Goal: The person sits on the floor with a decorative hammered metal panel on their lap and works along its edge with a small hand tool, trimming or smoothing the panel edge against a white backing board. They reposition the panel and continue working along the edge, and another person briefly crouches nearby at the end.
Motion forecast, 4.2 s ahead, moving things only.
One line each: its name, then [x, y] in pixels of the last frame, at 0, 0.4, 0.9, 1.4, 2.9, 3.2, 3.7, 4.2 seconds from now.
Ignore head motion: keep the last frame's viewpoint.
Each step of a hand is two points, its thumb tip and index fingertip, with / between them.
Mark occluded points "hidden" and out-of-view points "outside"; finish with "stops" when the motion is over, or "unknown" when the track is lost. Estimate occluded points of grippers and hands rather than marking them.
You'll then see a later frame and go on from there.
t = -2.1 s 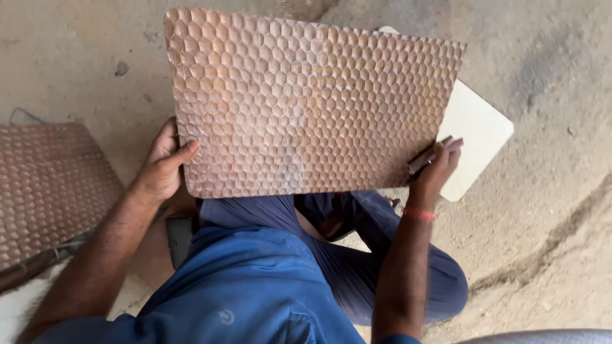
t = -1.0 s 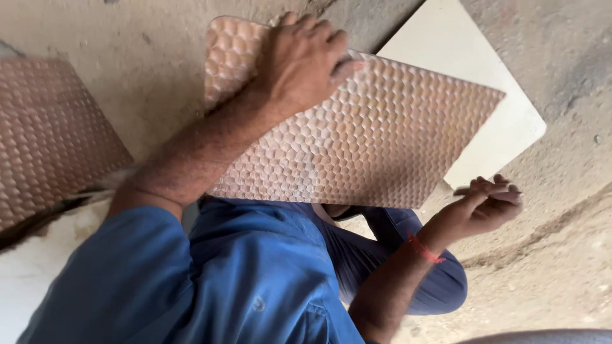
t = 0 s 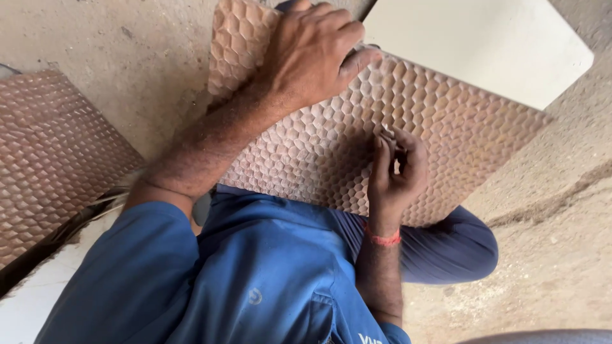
small folded piece of sandpaper: [388, 136] [377, 107] [372, 100] [369, 93] [368, 100] [368, 101] [392, 99] [368, 95]
right hand: [384, 139]/[394, 131] [371, 104]/[381, 102] [367, 96]/[376, 99] [365, 92]/[373, 93] [365, 100]/[368, 105] [363, 99]/[366, 104] [391, 102]/[391, 99] [365, 91]/[372, 95]

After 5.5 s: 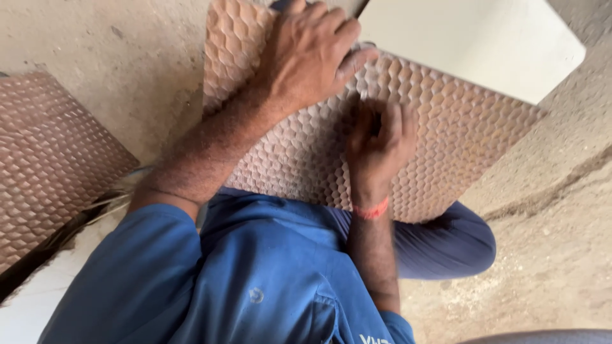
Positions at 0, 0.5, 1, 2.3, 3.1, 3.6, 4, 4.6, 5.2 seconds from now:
small folded piece of sandpaper: [367, 103] [369, 94] [359, 111] [354, 100] [374, 127] [351, 109] [352, 102] [372, 79] [369, 81]
left hand: [374, 52]/[350, 28] [369, 51]/[345, 30] [374, 51]/[346, 28] [369, 50]/[343, 29] [354, 101]/[351, 22] [365, 69]/[356, 20] [366, 68]/[351, 29] [360, 50]/[353, 25] [353, 52]/[344, 29]
right hand: [367, 105]/[369, 108] [369, 93]/[371, 94] [358, 112]/[362, 112] [356, 103]/[355, 101] [372, 126]/[377, 123] [351, 112]/[354, 109] [352, 106]/[353, 104] [371, 78]/[375, 82] [369, 80]/[371, 82]

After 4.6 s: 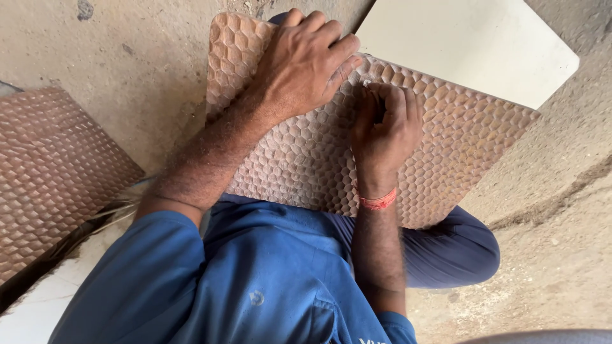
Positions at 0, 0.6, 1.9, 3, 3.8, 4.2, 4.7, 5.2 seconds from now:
brown honeycomb-textured panel: [347, 129] [342, 129] [338, 146] [335, 143] [336, 131] [339, 132] stops
small folded piece of sandpaper: [370, 90] [367, 92] [384, 93] [387, 101] [408, 103] [365, 91] [367, 85] [357, 95]
left hand: [357, 63]/[350, 41] [351, 65]/[342, 44] [361, 63]/[343, 51] [358, 63]/[349, 46] [353, 62]/[340, 45] stops
right hand: [369, 89]/[373, 92] [367, 90]/[369, 93] [373, 102]/[393, 92] [375, 109]/[391, 102] [403, 102]/[403, 100] [362, 90]/[367, 90] [367, 88]/[368, 95] [365, 88]/[366, 89]

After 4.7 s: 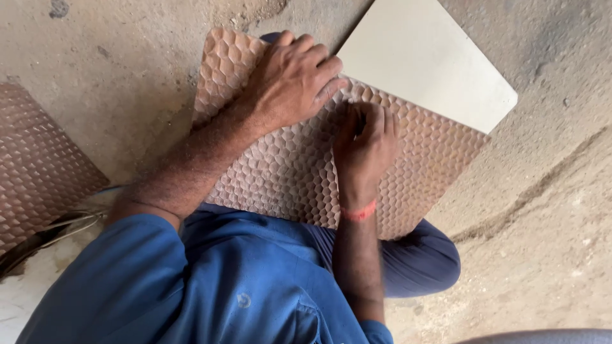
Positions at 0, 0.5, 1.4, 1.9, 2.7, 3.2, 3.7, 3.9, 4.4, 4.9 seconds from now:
small folded piece of sandpaper: [353, 107] [345, 116] [347, 96] [363, 91] [355, 85] [355, 85] [353, 89] [351, 86] [356, 93] [357, 81]
right hand: [353, 110]/[353, 116] [352, 110]/[353, 111] [346, 100]/[351, 102] [364, 87]/[368, 90] [356, 84]/[360, 87] [353, 86]/[357, 93] [351, 88]/[356, 92] [350, 83]/[357, 88] [355, 91]/[358, 95] [353, 81]/[362, 88]

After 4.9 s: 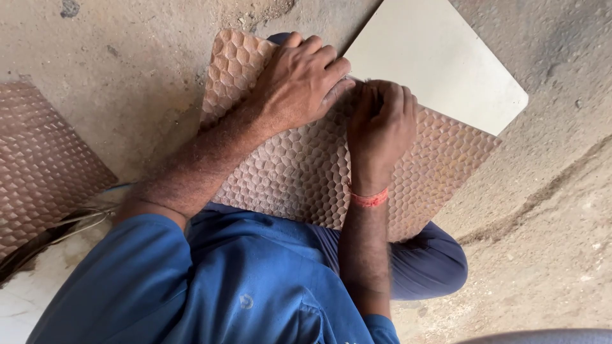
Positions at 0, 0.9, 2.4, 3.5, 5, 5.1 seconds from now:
brown honeycomb-textured panel: [333, 150] [332, 149] [315, 144] [317, 140] [319, 147] [319, 147]
left hand: [350, 86]/[340, 67] [351, 80]/[337, 66] [335, 73]/[326, 60] [337, 69]/[327, 55] [343, 69]/[333, 55] [343, 70]/[334, 56]
right hand: [364, 86]/[372, 94] [358, 100]/[362, 95] [365, 96]/[381, 85] [370, 94]/[385, 85] stops

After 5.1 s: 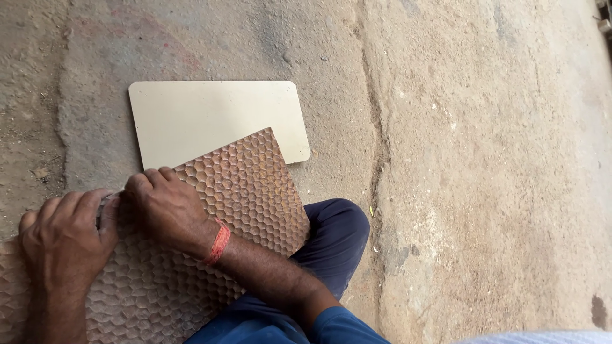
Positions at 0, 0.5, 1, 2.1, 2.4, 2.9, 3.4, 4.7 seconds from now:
brown honeycomb-textured panel: [163, 258] [168, 254] [172, 260] [173, 259] [176, 255] [186, 253] [188, 246] [187, 242]
small folded piece of sandpaper: [125, 194] [130, 185] [135, 192] [137, 189] [138, 185] [129, 185] [135, 181] [138, 174]
left hand: [111, 201]/[96, 200] [115, 198]/[99, 199] [118, 197]/[107, 189] [124, 197]/[111, 186] [122, 195]/[109, 184] [131, 189]/[119, 183] [131, 182]/[117, 174] [135, 176]/[126, 171]
right hand: [131, 201]/[138, 185] [137, 193]/[141, 177] [142, 200]/[142, 185] [145, 198]/[150, 182] [143, 197]/[148, 179] [137, 191]/[135, 182] [134, 190]/[146, 180] [136, 182]/[142, 171]

